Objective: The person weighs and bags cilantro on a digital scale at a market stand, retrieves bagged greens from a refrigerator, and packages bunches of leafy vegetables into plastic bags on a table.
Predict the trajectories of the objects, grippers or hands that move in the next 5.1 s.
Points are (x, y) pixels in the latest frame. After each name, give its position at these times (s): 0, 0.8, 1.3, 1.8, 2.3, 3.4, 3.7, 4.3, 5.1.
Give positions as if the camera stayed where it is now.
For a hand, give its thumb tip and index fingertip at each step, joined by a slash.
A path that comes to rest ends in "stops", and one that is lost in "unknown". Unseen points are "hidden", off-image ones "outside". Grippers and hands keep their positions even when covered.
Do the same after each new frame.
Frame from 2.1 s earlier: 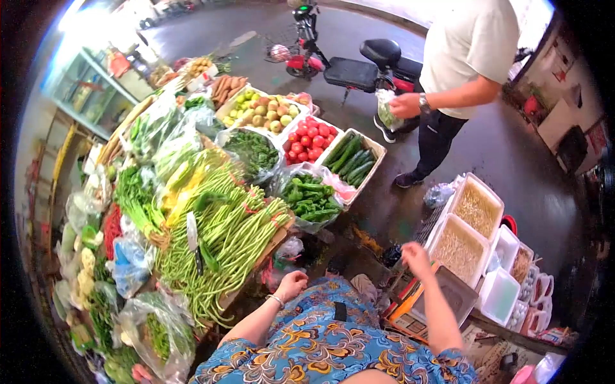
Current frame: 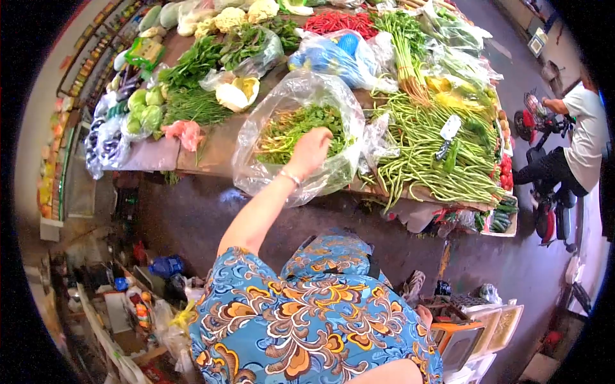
clear plastic bag of cilantro: (300, 137) (304, 139) (298, 132) (295, 134) (311, 140) (302, 132) (302, 132) (304, 121) (305, 123)
left hand: (328, 142)/(330, 138) (321, 111)/(326, 109) (302, 103)/(303, 102) (273, 119)/(274, 119) (320, 106)/(316, 97) (288, 163)/(306, 134) (283, 167)/(308, 136) (285, 139)/(307, 121) (296, 149)/(307, 127)
right hand: (418, 309)/(417, 307) (368, 280)/(368, 278) (366, 297)/(365, 296) (366, 281)/(367, 279) (360, 299)/(361, 296) (368, 291)/(367, 290) (370, 283)/(369, 282) (370, 281)/(369, 280) (367, 288)/(367, 287)

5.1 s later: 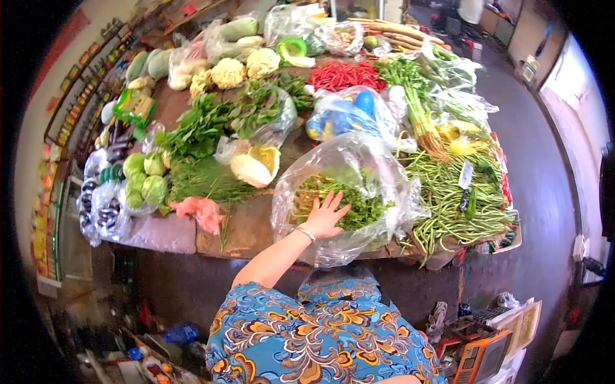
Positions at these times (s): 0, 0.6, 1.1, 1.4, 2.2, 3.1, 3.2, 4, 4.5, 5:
left hand: (341, 230)/(349, 205) (421, 304)/(434, 293) (446, 309)/(452, 302) (475, 288)/(479, 282) (524, 284)/(525, 282) (516, 238)/(515, 237) (524, 234)/(523, 233) (542, 190)/(540, 190) (541, 163)/(538, 162) (538, 166)/(536, 166)
right hand: (411, 334)/(410, 333) (414, 365)/(413, 364) (423, 364)/(422, 364) (458, 350)/(455, 350) (482, 347)/(480, 347) (534, 304)/(533, 304) (539, 297)/(538, 296) (566, 221)/(565, 221) (552, 217)/(551, 218) (555, 148)/(554, 148)

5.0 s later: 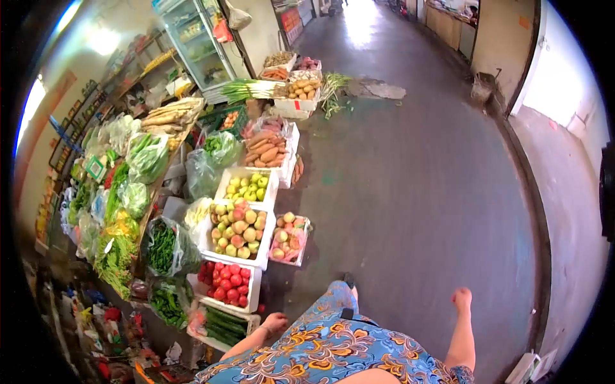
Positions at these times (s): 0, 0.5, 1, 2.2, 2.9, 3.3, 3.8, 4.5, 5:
left hand: (288, 321)/(290, 317) (314, 218)/(315, 216) (315, 183)/(314, 185) (294, 95)/(294, 99) (262, 89)/(261, 92) (234, 89)/(234, 92) (209, 83)/(208, 86) (179, 91)/(179, 94) (180, 64)/(180, 63)
right hand: (456, 292)/(454, 292) (421, 262)/(419, 264) (434, 162)/(437, 162) (353, 72)/(354, 73) (289, 68)/(289, 68) (242, 82)/(243, 83) (219, 78)/(219, 79) (208, 77)/(208, 77) (208, 77)/(209, 77)

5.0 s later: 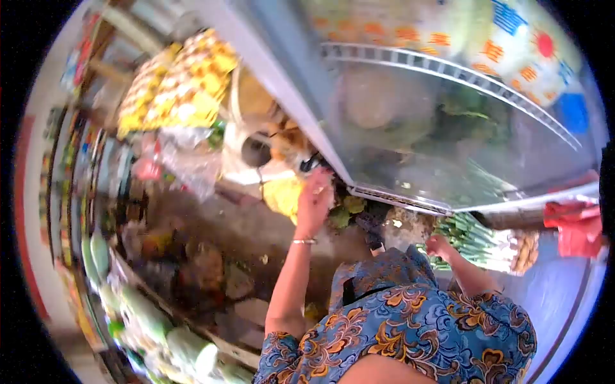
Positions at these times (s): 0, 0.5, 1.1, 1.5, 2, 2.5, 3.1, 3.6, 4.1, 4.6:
glass refrigerator door: (452, 106) (413, 86) (475, 140) (444, 289) stops
yellow plastic bag of produce: hidden hidden hidden (447, 172) (447, 172) (447, 172) (447, 172) (443, 165) (439, 172) (431, 166)
left hand: (330, 189)/(321, 174) (328, 153)/(326, 139) (314, 231)/(315, 215) (303, 268)/(315, 265) (349, 246)/(357, 243) (408, 212)/(411, 207) (410, 166)/(415, 170) (415, 162)/(417, 165) (420, 154)/(424, 160) (415, 173)/(417, 166)
right hand: (426, 247)/(427, 248) (401, 266)/(400, 264) (351, 288)/(355, 284) (346, 290)/(360, 283) (372, 309)/(370, 308) (384, 249)/(382, 247) (412, 185)/(419, 188) (412, 179)/(422, 184) (420, 189)/(418, 187) (420, 188)/(419, 184)

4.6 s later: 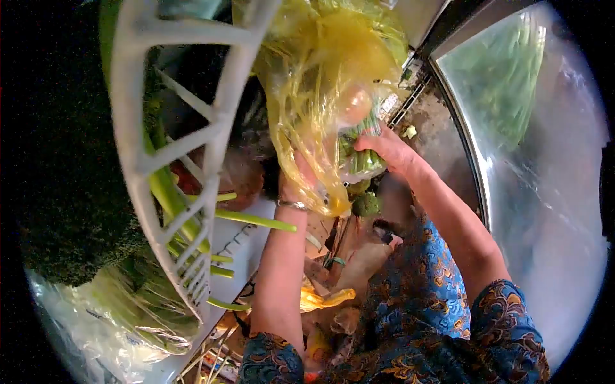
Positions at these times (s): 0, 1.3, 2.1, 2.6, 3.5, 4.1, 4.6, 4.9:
yellow plastic bag of produce: (327, 82) (330, 78) (325, 59) stops
clear plastic bag of water spinach: (360, 149) (399, 218) (407, 220) (404, 249) (492, 353) (466, 335) (489, 340) (520, 358)
left hand: (324, 144)/(314, 124) (321, 137)/(323, 129) (341, 198)/(323, 182) (326, 214)/(327, 189) (497, 357)/(525, 342) (223, 313)/(203, 294) (392, 311)/(399, 293) (487, 340)/(498, 321)
right hand: (358, 145)/(353, 133) (456, 303)/(444, 281) (465, 301)/(453, 280) (457, 331)/(445, 306) outside/(493, 376) (495, 375)/(489, 355) outside/(472, 377) outside

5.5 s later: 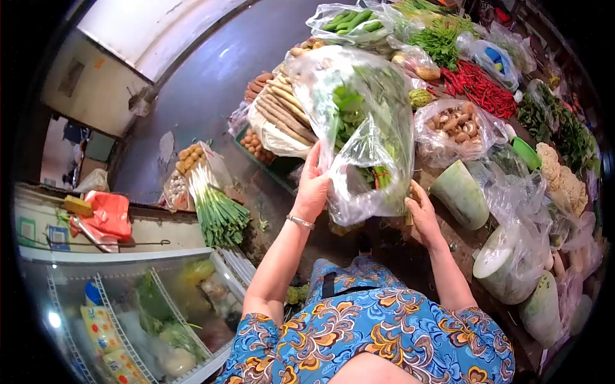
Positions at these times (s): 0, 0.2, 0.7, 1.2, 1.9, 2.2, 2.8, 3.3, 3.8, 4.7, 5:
clear plastic bag of water spinach: (357, 130) (366, 136) (360, 135) (374, 136) (382, 144) (374, 145) (384, 120) (394, 92) (389, 110) (387, 115) (397, 142)
bunch of water spinach with red band: hidden hidden (358, 146) (368, 152) (367, 149) (384, 133) (444, 136) (437, 144) (430, 178) (565, 179) hidden
left hand: (340, 170)/(326, 140) (349, 170)/(334, 145) (326, 193)/(312, 163) (357, 175)/(366, 161) (371, 237)/(378, 233) (371, 224)/(387, 213) (367, 139)/(373, 136) (388, 169)/(399, 165) (399, 210)/(408, 214) (372, 149)/(366, 134) (373, 156)/(366, 142)
right hand: (408, 200)/(411, 183) (417, 186)/(422, 164) (395, 184)/(396, 181) (429, 202)/(433, 189) (390, 184)/(406, 152) (402, 142)/(395, 136) (507, 177)/(478, 172) (489, 229)/(467, 203) (446, 232)/(464, 189) (583, 194)/(580, 166) unknown

